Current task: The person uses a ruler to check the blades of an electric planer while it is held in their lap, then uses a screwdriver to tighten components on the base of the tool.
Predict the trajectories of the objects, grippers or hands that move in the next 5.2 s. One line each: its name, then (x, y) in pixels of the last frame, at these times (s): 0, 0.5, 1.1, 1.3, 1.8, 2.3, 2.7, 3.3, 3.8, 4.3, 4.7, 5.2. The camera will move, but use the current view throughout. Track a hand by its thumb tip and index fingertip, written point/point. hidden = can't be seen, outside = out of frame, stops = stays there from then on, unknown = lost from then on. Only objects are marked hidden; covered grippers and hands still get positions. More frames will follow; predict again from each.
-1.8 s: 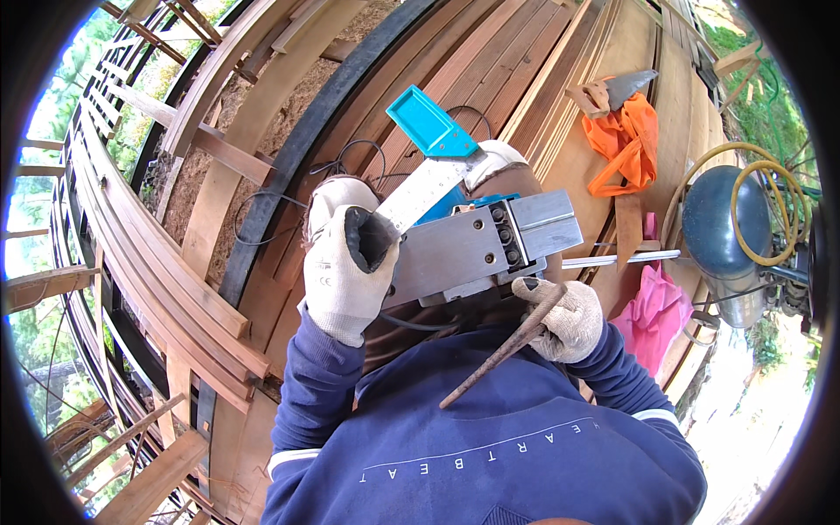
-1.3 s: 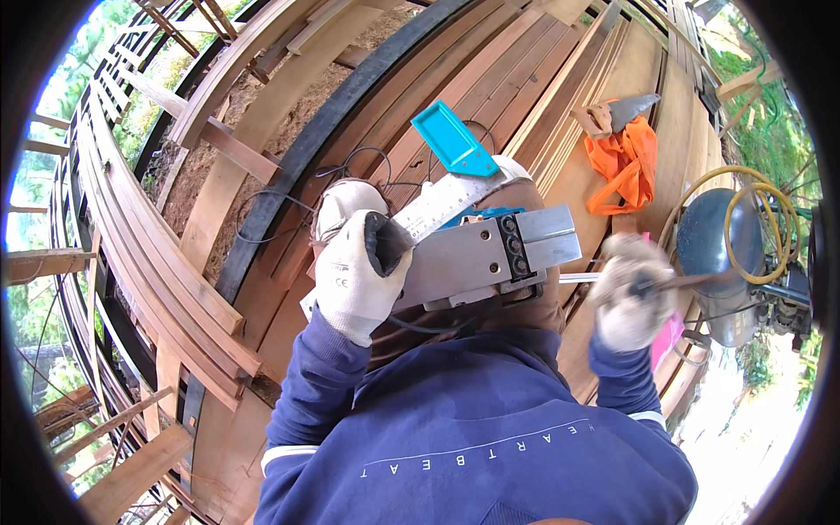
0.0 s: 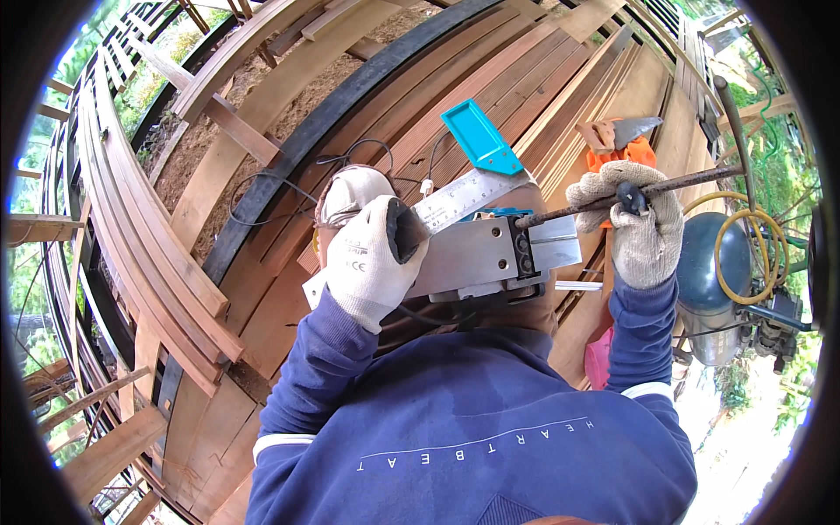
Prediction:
steel try square ruler with turquoise handle: (459, 198) (458, 197) (457, 199) (457, 199) (458, 200) (452, 200) (451, 194) (447, 190) (443, 187) (443, 193) (379, 162) (423, 167)
rusty T-handle socket wrench: (640, 194) (631, 188) (637, 188) (633, 189) (631, 184) (632, 209) (650, 207) (652, 251) (656, 250) (627, 256) (688, 281) (700, 278)
right hand: (640, 196)/(609, 164) (614, 192)/(598, 163) (762, 161)/(755, 71) (748, 146)/(758, 90) (742, 127)/(763, 159) (754, 216)/(743, 143) (769, 188)/(761, 120) (786, 223)/(793, 199) (769, 238)/(782, 195) (660, 193)/(672, 173) (713, 193)/(736, 177) (744, 207)/(779, 183)

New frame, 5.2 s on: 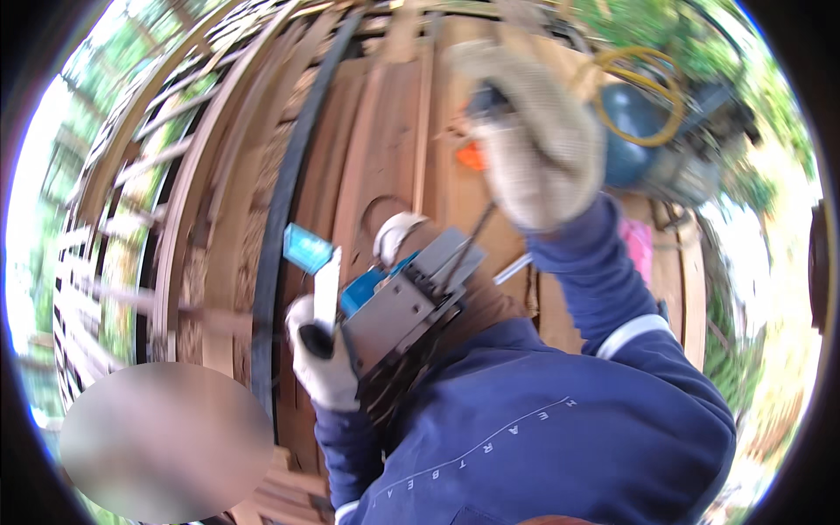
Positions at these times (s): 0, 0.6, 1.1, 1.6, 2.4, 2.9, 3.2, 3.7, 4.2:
steel try square ruler with turquoise handle: (325, 282) (338, 287) (341, 290) (341, 291) (339, 296) (337, 281) (328, 281) (327, 288) (326, 291)
rusty T-handle socket wrench: (484, 218) (518, 182) (495, 194) (480, 194) (500, 207) (497, 169) (503, 179) (495, 248) (489, 253)
left hand: (331, 329)/(312, 314) (341, 327)/(326, 325) (342, 329)/(327, 326) (342, 329)/(327, 325) (341, 333)/(326, 329) (331, 323)/(317, 314) stops
right hand: (482, 116)/(476, 61) (541, 29)/outside (548, 70)/(523, 22) (536, 83)/(516, 44) (541, 81)/(517, 46) (557, 46)/(533, 1) (515, 175)/(492, 161) (494, 256)/(489, 231) (472, 336)/(439, 309)

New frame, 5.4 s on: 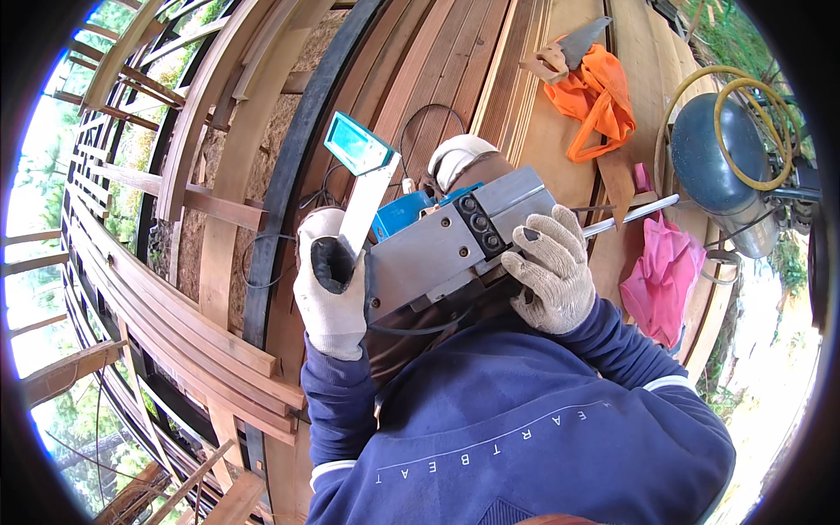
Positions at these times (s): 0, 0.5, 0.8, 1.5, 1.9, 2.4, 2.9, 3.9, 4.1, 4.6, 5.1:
steel try square ruler with turquoise handle: (365, 202) (386, 199) (389, 197) (412, 203) (417, 201) (416, 199) (410, 198) stops
left hand: (357, 256)/(337, 224) (376, 260)/(343, 226) (384, 253)/(347, 221) (386, 244)/(366, 214) (378, 227)/(373, 207) (380, 219)/(377, 204) (368, 217)/(366, 200) (372, 228)/(366, 199) stops
right hand: (523, 298)/(508, 260) (522, 287)/(510, 256) (518, 290)/(503, 258) (517, 292)/(501, 253) (516, 289)/(497, 251) (515, 287)/(495, 246) unknown

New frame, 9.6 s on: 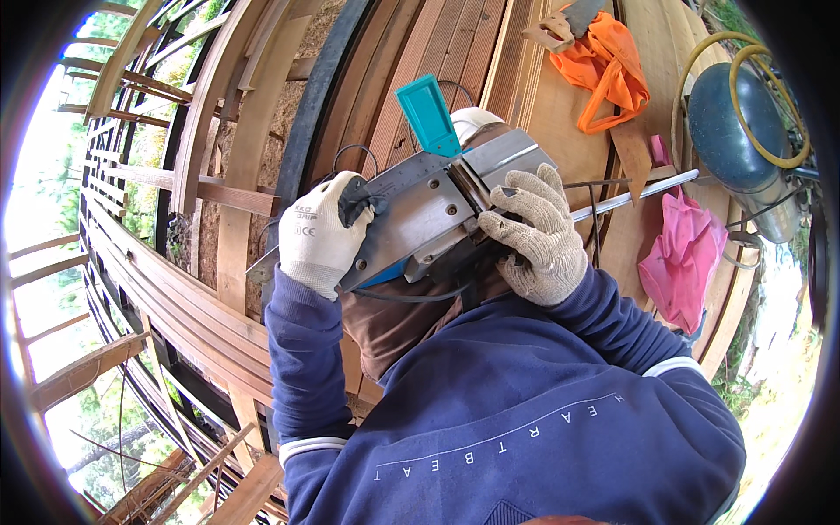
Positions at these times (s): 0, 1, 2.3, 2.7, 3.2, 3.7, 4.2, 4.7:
steel try square ruler with turquoise handle: (402, 177) (390, 166) (424, 208) (426, 209) (427, 209) (427, 209) (428, 209) (409, 186)
blue and silver electric planer: (430, 213) (430, 212) (444, 224) (445, 224) (445, 224) (446, 224) (445, 225) (427, 220)
left hand: (364, 208)/(359, 182) (349, 204)/(345, 179) (367, 243)/(364, 215) (370, 245)/(365, 217) (373, 246)/(369, 219) (374, 246)/(369, 215) (377, 243)/(370, 213) (373, 215)/(360, 188)
right hand: (513, 260)/(486, 222) (514, 254)/(498, 199) (513, 245)/(507, 184) (513, 246)/(508, 183) (513, 247)/(513, 181) (509, 253)/(495, 210) (511, 247)/(499, 206) (501, 222)/(493, 165)

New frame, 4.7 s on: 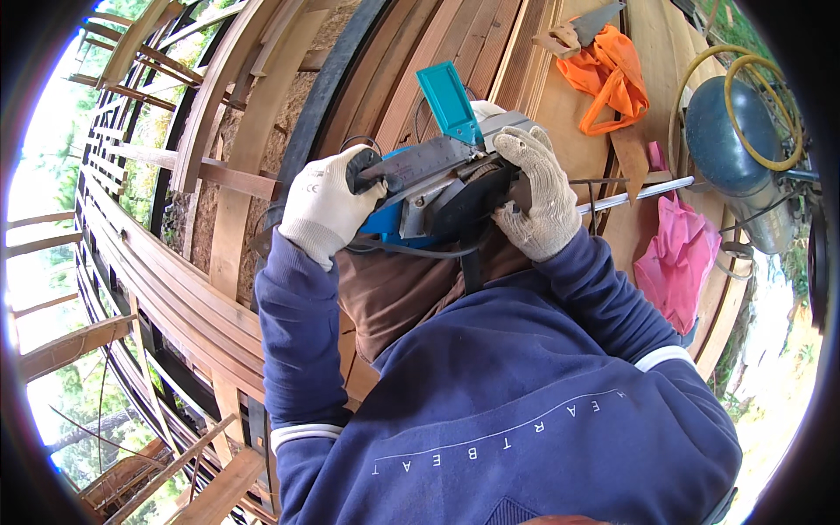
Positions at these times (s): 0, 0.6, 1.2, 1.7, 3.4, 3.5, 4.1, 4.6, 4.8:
steel try square ruler with turquoise handle: (420, 163) (412, 151) (415, 141) (417, 139) (409, 148) (405, 146) (414, 149) stops
left hand: (383, 187)/(371, 161) (376, 168)/(368, 164) (380, 164)/(373, 150) (378, 161)/(372, 146) (365, 173)/(363, 153) (367, 176)/(362, 155) (371, 177)/(369, 155) stops
right hand: (506, 203)/(503, 144) (502, 183)/(489, 130) (504, 171)/(492, 121) (502, 174)/(492, 108) (500, 179)/(502, 113) (498, 180)/(499, 112) (493, 182)/(493, 121) (496, 183)/(495, 129) (501, 185)/(495, 133)

